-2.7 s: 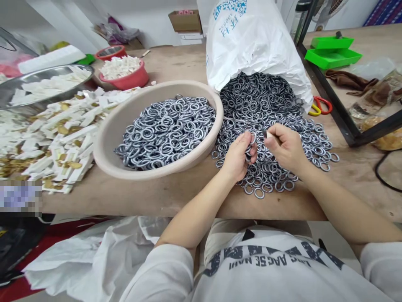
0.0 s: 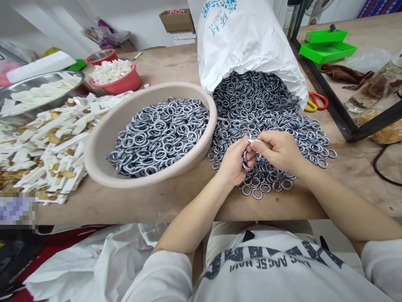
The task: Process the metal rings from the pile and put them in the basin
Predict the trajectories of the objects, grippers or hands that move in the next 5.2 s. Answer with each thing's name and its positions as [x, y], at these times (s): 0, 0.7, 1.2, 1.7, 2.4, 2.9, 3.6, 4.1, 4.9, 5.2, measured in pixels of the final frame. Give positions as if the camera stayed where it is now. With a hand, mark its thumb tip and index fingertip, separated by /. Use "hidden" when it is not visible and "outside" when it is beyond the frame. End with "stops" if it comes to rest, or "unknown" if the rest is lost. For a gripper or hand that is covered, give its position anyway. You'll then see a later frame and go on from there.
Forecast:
small white-handled blade: [254, 142] [251, 119] [261, 140] [255, 142] [263, 128] [250, 114] [267, 131] [262, 139] [261, 120] [259, 127]
bunch of metal rings: [247, 156] [235, 146] [249, 156] [246, 154] [254, 161] [236, 148] [250, 151] [248, 156] [152, 112] hidden
left hand: [255, 137]/[251, 151] [235, 129]/[240, 136] [253, 136]/[254, 148] [249, 133]/[247, 148] [262, 142]/[258, 155] [237, 138]/[241, 134] [263, 143]/[258, 151] [253, 142]/[252, 151] [175, 111]/[174, 106] [177, 140]/[160, 119]
right hand: [253, 140]/[260, 149] [239, 127]/[248, 128] [253, 149]/[254, 136] [253, 145]/[259, 146] [261, 126]/[268, 139] [245, 117]/[250, 117] [256, 131]/[267, 145] [254, 140]/[263, 148] [261, 116]/[261, 133] [257, 127]/[260, 138]

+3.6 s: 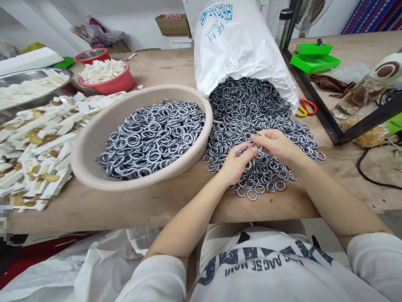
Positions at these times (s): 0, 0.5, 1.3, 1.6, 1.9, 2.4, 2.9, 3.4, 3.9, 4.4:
small white-handled blade: [261, 134] [257, 142] [256, 123] [254, 130] [263, 134] [264, 138] [268, 136] [264, 140] [263, 142] [254, 149]
bunch of metal rings: [245, 154] [244, 158] [150, 114] hidden hidden hidden hidden hidden hidden hidden
bunch of metal rings: hidden hidden hidden hidden hidden [252, 142] [251, 143] [253, 147] [253, 156] [248, 153]
left hand: [258, 146]/[253, 153] [248, 145]/[247, 153] [173, 114]/[172, 109] [173, 142]/[157, 121] [241, 159]/[245, 158] [251, 133]/[251, 139] [248, 137]/[249, 148] [255, 140]/[252, 155] [257, 142]/[250, 162] [252, 138]/[245, 159]
right hand: [251, 134]/[262, 147] [250, 142]/[258, 150] [256, 120]/[256, 136] [252, 130]/[255, 141] [259, 132]/[260, 140] [254, 139]/[258, 144] [256, 138]/[260, 144] [254, 143]/[254, 143] [253, 148]/[254, 148] [253, 152]/[259, 156]

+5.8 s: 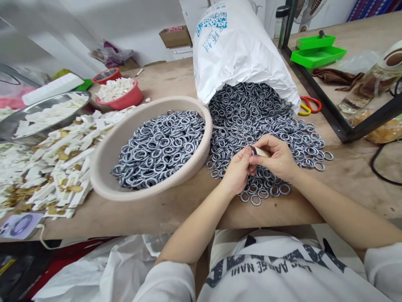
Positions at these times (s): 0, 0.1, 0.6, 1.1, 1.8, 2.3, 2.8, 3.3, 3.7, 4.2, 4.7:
small white-handled blade: [260, 152] [263, 145] [252, 157] [271, 132] [256, 152] [256, 149] [251, 156] [251, 138] [259, 138] [257, 145] [255, 149]
bunch of metal rings: [252, 154] [251, 156] [246, 158] [246, 155] [245, 155] [245, 152] [244, 158] [226, 147] [235, 150] [244, 152] [244, 154]
left hand: [250, 145]/[254, 157] [250, 144]/[252, 159] [244, 140]/[248, 157] [244, 143]/[248, 158] [247, 144]/[249, 151] [245, 143]/[245, 156] [247, 145]/[244, 158] [226, 137]/[230, 134] [241, 141]/[241, 145] [246, 145]/[246, 152] [242, 142]/[242, 157]
right hand: [251, 158]/[254, 150] [253, 150]/[256, 151] [248, 162]/[257, 162] [264, 131]/[269, 132] [245, 158]/[252, 157] [248, 154]/[254, 154] [247, 159]/[257, 164] [247, 143]/[250, 139] [247, 141]/[250, 143] [246, 151]/[249, 142] [250, 152]/[253, 155]

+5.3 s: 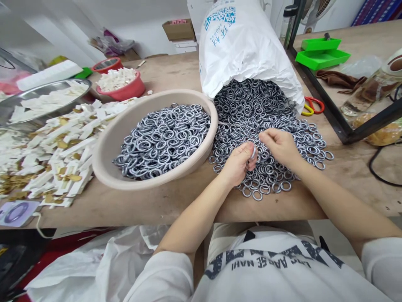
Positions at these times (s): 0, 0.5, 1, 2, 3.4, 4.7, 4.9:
small white-handled blade: [262, 136] [250, 130] [260, 136] [253, 150] [260, 147] [262, 136] [258, 149]
bunch of metal rings: [252, 154] [230, 146] [242, 147] [245, 153] [244, 152] [241, 147] [234, 147]
left hand: [254, 140]/[251, 155] [229, 132]/[234, 133] [251, 140]/[250, 143] [247, 137]/[247, 149] [244, 134]/[249, 148] [235, 131]/[242, 150] [231, 128]/[238, 137]
right hand: [261, 137]/[263, 145] [247, 133]/[249, 133] [251, 136]/[257, 147] [249, 153]/[259, 157] [249, 150]/[251, 151] [259, 136]/[263, 145] [251, 154]/[255, 150]

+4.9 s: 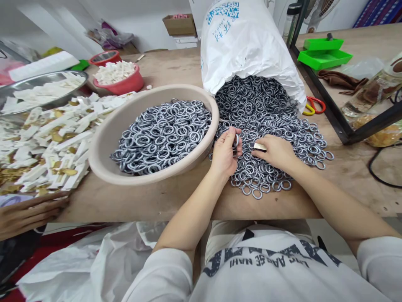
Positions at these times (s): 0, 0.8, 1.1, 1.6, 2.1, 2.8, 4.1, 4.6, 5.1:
small white-handled blade: [259, 147] [265, 137] [262, 141] [266, 132] [263, 143] [273, 132] [256, 147] [267, 131] [273, 130]
bunch of metal rings: [236, 143] [252, 150] [251, 150] [254, 152] [234, 149] [240, 150] [248, 154] [252, 151] [242, 149]
left hand: [233, 124]/[239, 133] [255, 135]/[255, 148] [255, 135]/[253, 149] [257, 137]/[255, 149] [227, 128]/[234, 137] [243, 135]/[247, 134] [252, 133]/[251, 146] [257, 137]/[257, 147] [250, 134]/[247, 140]
right hand: [252, 151]/[256, 148] [254, 141]/[251, 137] [258, 142]/[262, 149] [263, 131]/[267, 141] [262, 145]/[259, 142] [262, 136]/[262, 134] [253, 150]/[262, 154] [264, 130]/[271, 140] [261, 130]/[267, 140]

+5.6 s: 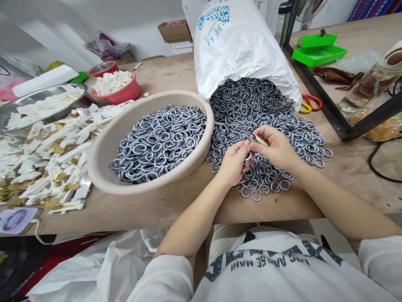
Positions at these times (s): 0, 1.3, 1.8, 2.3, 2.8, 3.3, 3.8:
small white-handled blade: [260, 140] [255, 140] [262, 138] [261, 141] [263, 136] [256, 146] [266, 127]
bunch of metal rings: [247, 156] [227, 150] [247, 154] [243, 150] [246, 150] [246, 152] [254, 159]
left hand: [254, 141]/[252, 150] [228, 135]/[231, 136] [255, 144]/[251, 144] [250, 140]/[250, 142] [252, 141]/[251, 146] [252, 143]/[251, 146] [263, 153]/[262, 156]
right hand: [249, 141]/[252, 139] [253, 141]/[256, 142] [250, 140]/[255, 144] [248, 146]/[253, 149] [253, 141]/[253, 140] [254, 149]/[262, 155] [264, 129]/[271, 142]

